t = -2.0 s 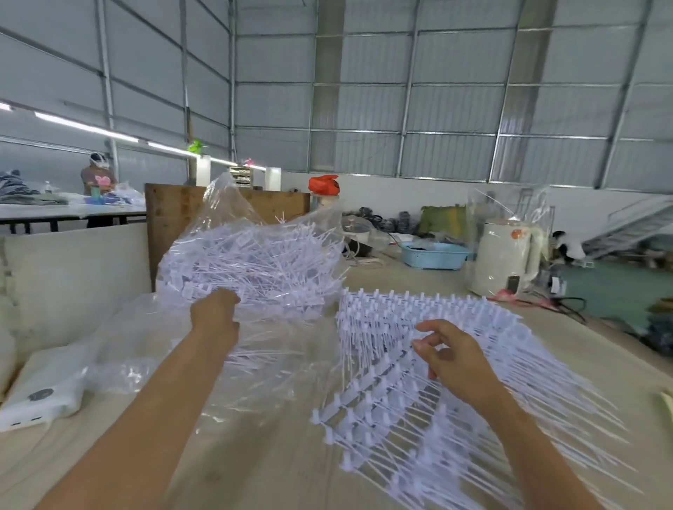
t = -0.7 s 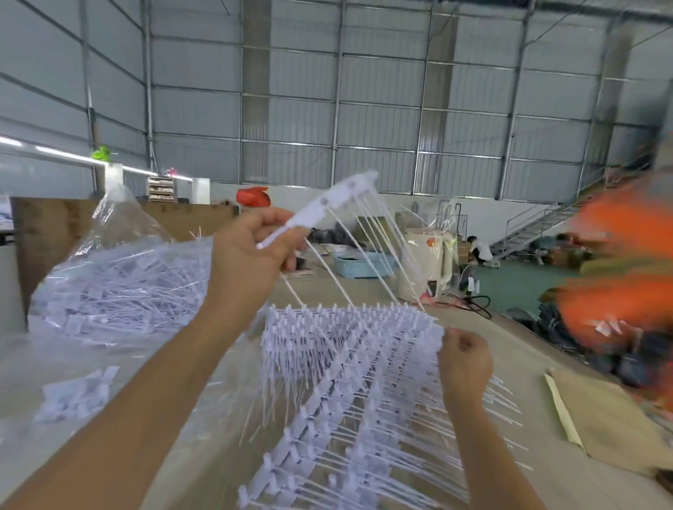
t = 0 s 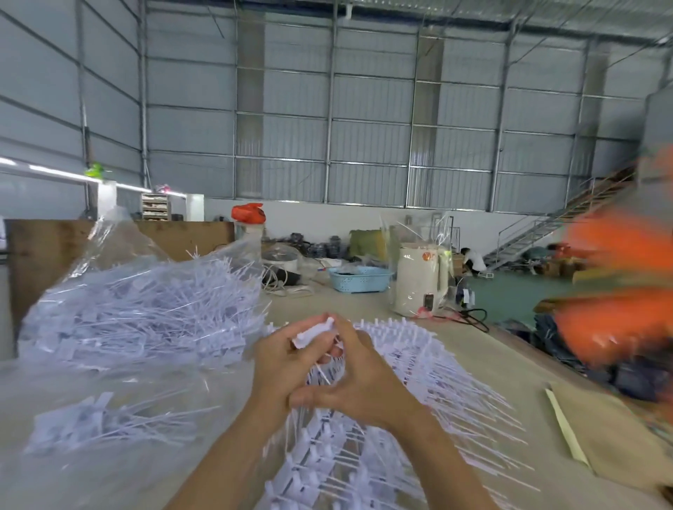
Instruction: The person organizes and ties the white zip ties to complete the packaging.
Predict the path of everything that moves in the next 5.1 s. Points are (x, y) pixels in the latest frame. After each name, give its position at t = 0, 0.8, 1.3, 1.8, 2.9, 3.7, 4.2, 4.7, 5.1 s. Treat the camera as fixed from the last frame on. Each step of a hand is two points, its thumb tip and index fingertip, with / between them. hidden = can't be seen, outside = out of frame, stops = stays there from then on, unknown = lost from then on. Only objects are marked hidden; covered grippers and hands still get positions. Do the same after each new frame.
strip of white zip ties: (318, 336) (497, 245) (368, 318) (356, 391) (416, 392) (406, 352) (454, 229) (390, 378) (399, 392)
left hand: (329, 330)/(330, 320) (293, 336)/(293, 333) (221, 331)/(279, 330) (298, 363)/(300, 342) (317, 354)/(314, 382) (311, 325)/(340, 339) (272, 341)/(294, 357) (280, 333)/(317, 359) (305, 351)/(307, 384)
right hand: (287, 397)/(308, 315) (517, 243)/(495, 239) (460, 304)/(421, 324) (432, 342)/(459, 314) (315, 368)/(315, 371) (332, 350)/(312, 316) (385, 236)/(386, 243) (319, 371)/(329, 379) (313, 373)/(317, 383)

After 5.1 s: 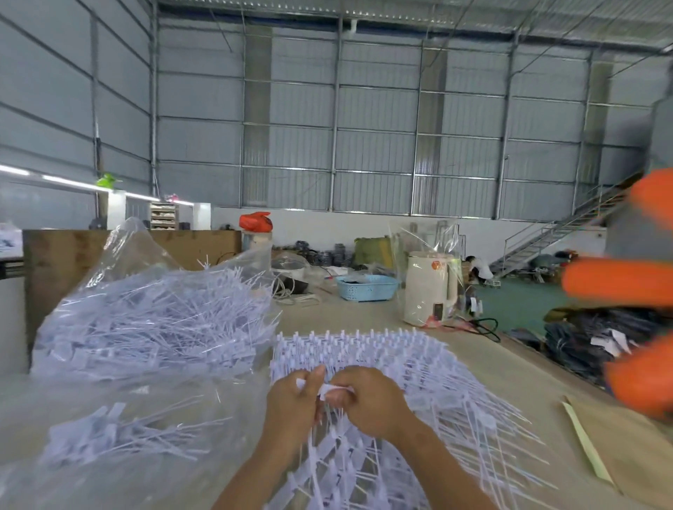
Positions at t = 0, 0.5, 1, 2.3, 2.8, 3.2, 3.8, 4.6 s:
strip of white zip ties: (415, 406) (453, 390) (493, 337) (414, 438) (446, 441) (453, 387) (445, 409) (427, 425)
left hand: (319, 362)/(322, 397) (288, 360)/(290, 385) (307, 378)/(307, 371) (312, 354)/(330, 387) (351, 376)/(344, 395) (327, 355)/(323, 368) (119, 325)/(128, 315) (341, 350)/(347, 376)
right hand: (327, 385)/(331, 395) (309, 347)/(333, 367) (384, 280)/(406, 313) (345, 412)/(352, 420) (338, 396)/(340, 403) (341, 361)/(351, 371) (358, 383)/(375, 397) (327, 389)/(335, 377)

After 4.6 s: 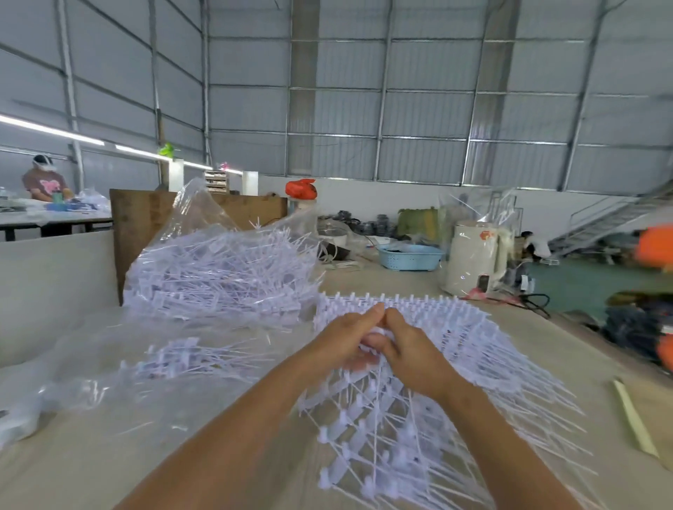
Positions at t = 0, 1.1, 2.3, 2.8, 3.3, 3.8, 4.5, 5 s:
strip of white zip ties: (463, 379) (497, 352) (471, 354) (455, 347) (427, 359) (469, 342) (476, 351) (483, 342)
left hand: (383, 304)/(387, 330) (335, 340)/(338, 352) (389, 331)/(389, 344) (367, 311)/(388, 330) (394, 332)/(396, 342) (384, 335)/(384, 344) (184, 317)/(188, 310) (304, 285)/(292, 271)
right hand: (368, 338)/(376, 329) (389, 325)/(396, 338) (388, 344)/(381, 342) (373, 331)/(378, 330) (386, 349)/(375, 339) (387, 343)/(400, 354) (394, 337)/(403, 343) (394, 332)/(400, 333)

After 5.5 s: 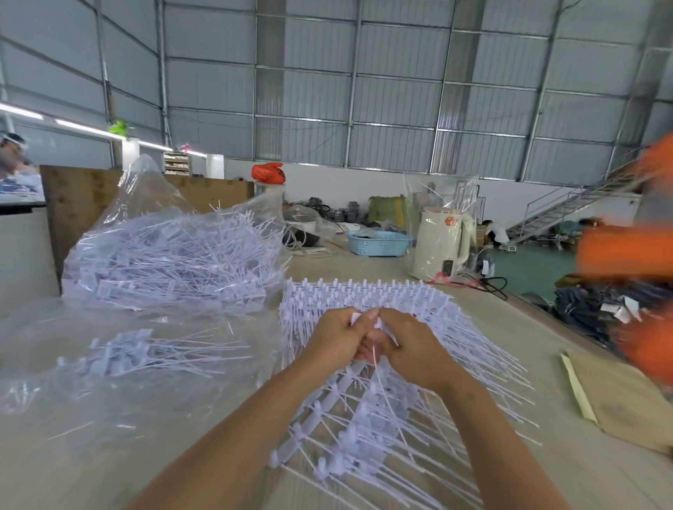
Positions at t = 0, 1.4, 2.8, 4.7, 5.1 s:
strip of white zip ties: (389, 336) (374, 304) (363, 311) hidden hidden
left hand: (377, 309)/(375, 336) (365, 287)/(366, 310) (344, 292)/(351, 298) (131, 283)/(93, 283) (162, 309)/(98, 299)
right hand: (367, 327)/(365, 320) (367, 303)/(372, 299) (361, 330)/(354, 296) (354, 318)/(353, 311) (351, 324)/(350, 315)

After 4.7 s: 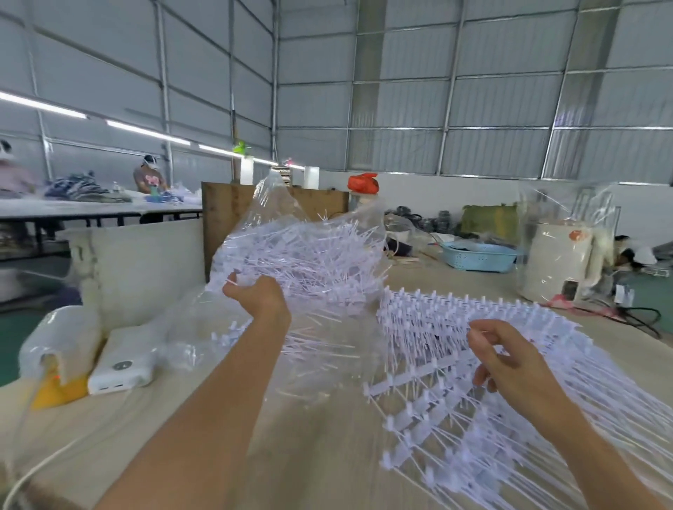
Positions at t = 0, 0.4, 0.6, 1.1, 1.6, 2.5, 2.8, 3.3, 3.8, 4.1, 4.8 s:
strip of white zip ties: (421, 371) (421, 371) (421, 371) (421, 371) (448, 340) (495, 361) (505, 372) (554, 333) (569, 329) (622, 248) (569, 424)
left hand: (266, 278)/(239, 275) (286, 302)/(239, 289) (290, 305)/(254, 291) (423, 362)/(429, 361) (428, 344)/(420, 340) (446, 327)/(438, 327) (435, 325)/(428, 352) (399, 324)/(406, 323) (436, 296)/(458, 330) (446, 387)/(452, 388) (441, 338)/(435, 355)
right hand: (469, 332)/(466, 325) (464, 338)/(462, 329) (462, 335)/(463, 328) (471, 340)/(480, 332) (477, 345)/(481, 320) (444, 338)/(443, 334) (433, 343)/(451, 352) (429, 321)/(431, 324) (455, 306)/(464, 302) (516, 232)/(515, 231) (441, 356)/(454, 367)

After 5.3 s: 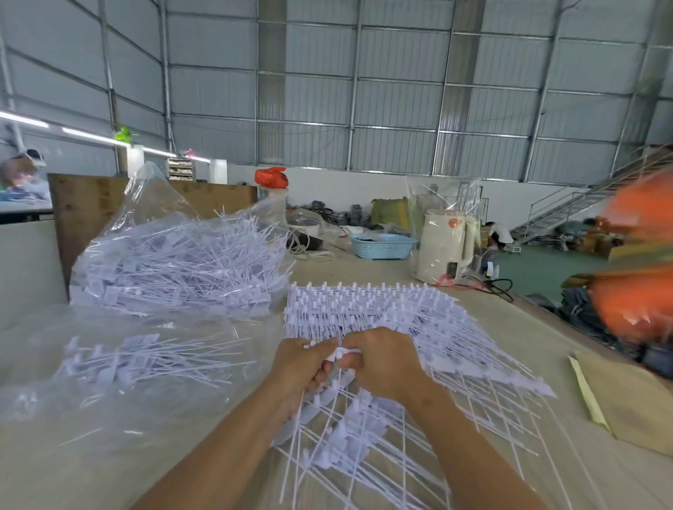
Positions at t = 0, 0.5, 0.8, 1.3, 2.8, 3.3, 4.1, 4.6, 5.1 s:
strip of white zip ties: (447, 373) (426, 384) (440, 380) (444, 380) (424, 354) (433, 364) (431, 378) (436, 378) (446, 343)
left hand: (335, 342)/(329, 360) (338, 347)/(345, 339) (336, 314)/(347, 343) (343, 322)/(337, 340) (323, 322)/(326, 323) (147, 313)/(120, 304) (352, 336)/(346, 354) (356, 325)/(344, 356) (336, 325)/(329, 344)
right hand: (341, 350)/(339, 354) (325, 348)/(328, 356) (346, 346)/(341, 329) (342, 345)/(352, 355) (339, 322)/(351, 327) (342, 331)/(351, 332) (357, 346)/(350, 327) (344, 347)/(345, 340) (356, 321)/(370, 330)

